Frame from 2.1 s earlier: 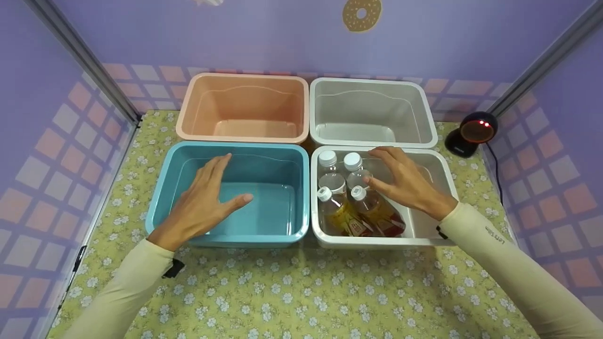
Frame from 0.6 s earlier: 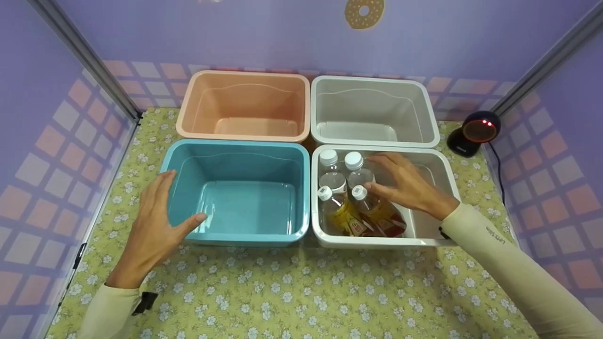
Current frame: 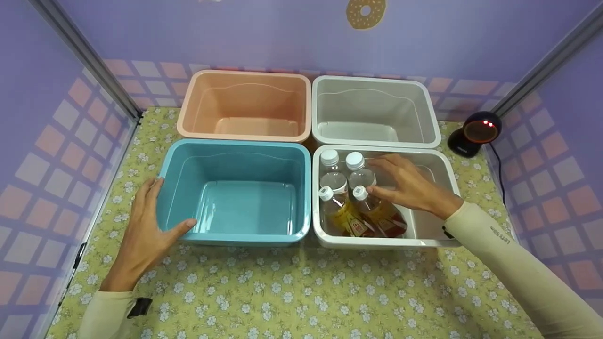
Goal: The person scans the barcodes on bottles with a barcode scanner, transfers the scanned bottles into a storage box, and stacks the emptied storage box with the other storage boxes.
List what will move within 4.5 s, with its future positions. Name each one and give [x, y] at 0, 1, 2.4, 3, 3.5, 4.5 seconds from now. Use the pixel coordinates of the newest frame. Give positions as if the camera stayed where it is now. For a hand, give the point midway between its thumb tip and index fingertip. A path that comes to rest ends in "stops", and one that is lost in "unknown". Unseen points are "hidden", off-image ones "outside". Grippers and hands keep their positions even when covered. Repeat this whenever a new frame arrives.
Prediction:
amber tea bottle with red label: [380, 213] [380, 213] [379, 214] [381, 213] [387, 203] [397, 196]
left hand: [175, 195] [170, 203] [168, 206] unknown
right hand: [364, 172] [366, 189] [368, 204] [372, 202] [378, 191] [397, 184]

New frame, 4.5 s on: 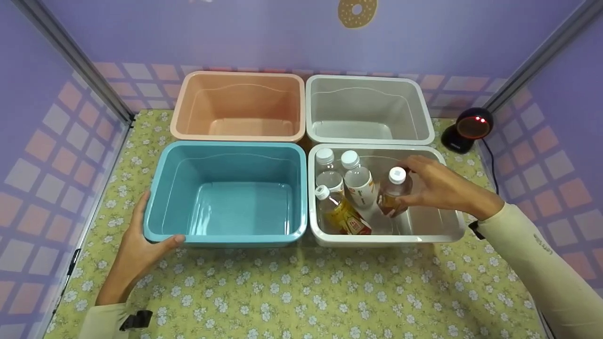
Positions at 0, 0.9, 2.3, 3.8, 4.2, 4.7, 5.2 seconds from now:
amber tea bottle with red label: [393, 193] [398, 188] [415, 171] [452, 145] [463, 139] [475, 135] [473, 141]
right hand: [392, 181] [400, 178] [423, 162] [464, 139] [479, 134] [492, 130] [484, 136]

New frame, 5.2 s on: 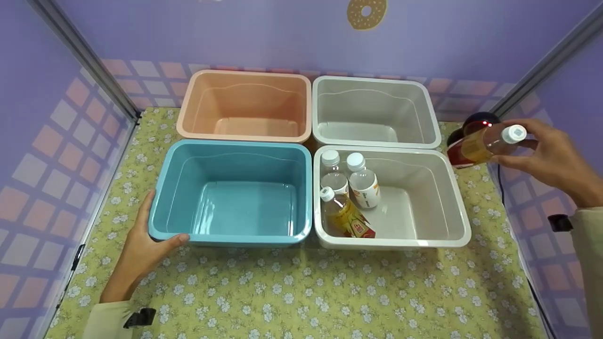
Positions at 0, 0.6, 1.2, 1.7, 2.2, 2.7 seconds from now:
amber tea bottle with red label: [481, 146] [474, 152] [469, 157] stops
right hand: [492, 141] [484, 146] [475, 152] stops

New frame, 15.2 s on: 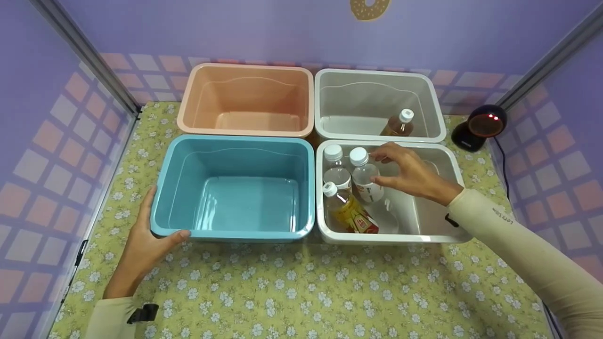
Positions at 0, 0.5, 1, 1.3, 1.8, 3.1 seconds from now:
clear bottle with white and orange label: [367, 178] [366, 178] [366, 180] [367, 182] [373, 176] [393, 165]
right hand: [366, 165] [363, 165] [358, 168] [356, 169] [361, 166] [389, 150]

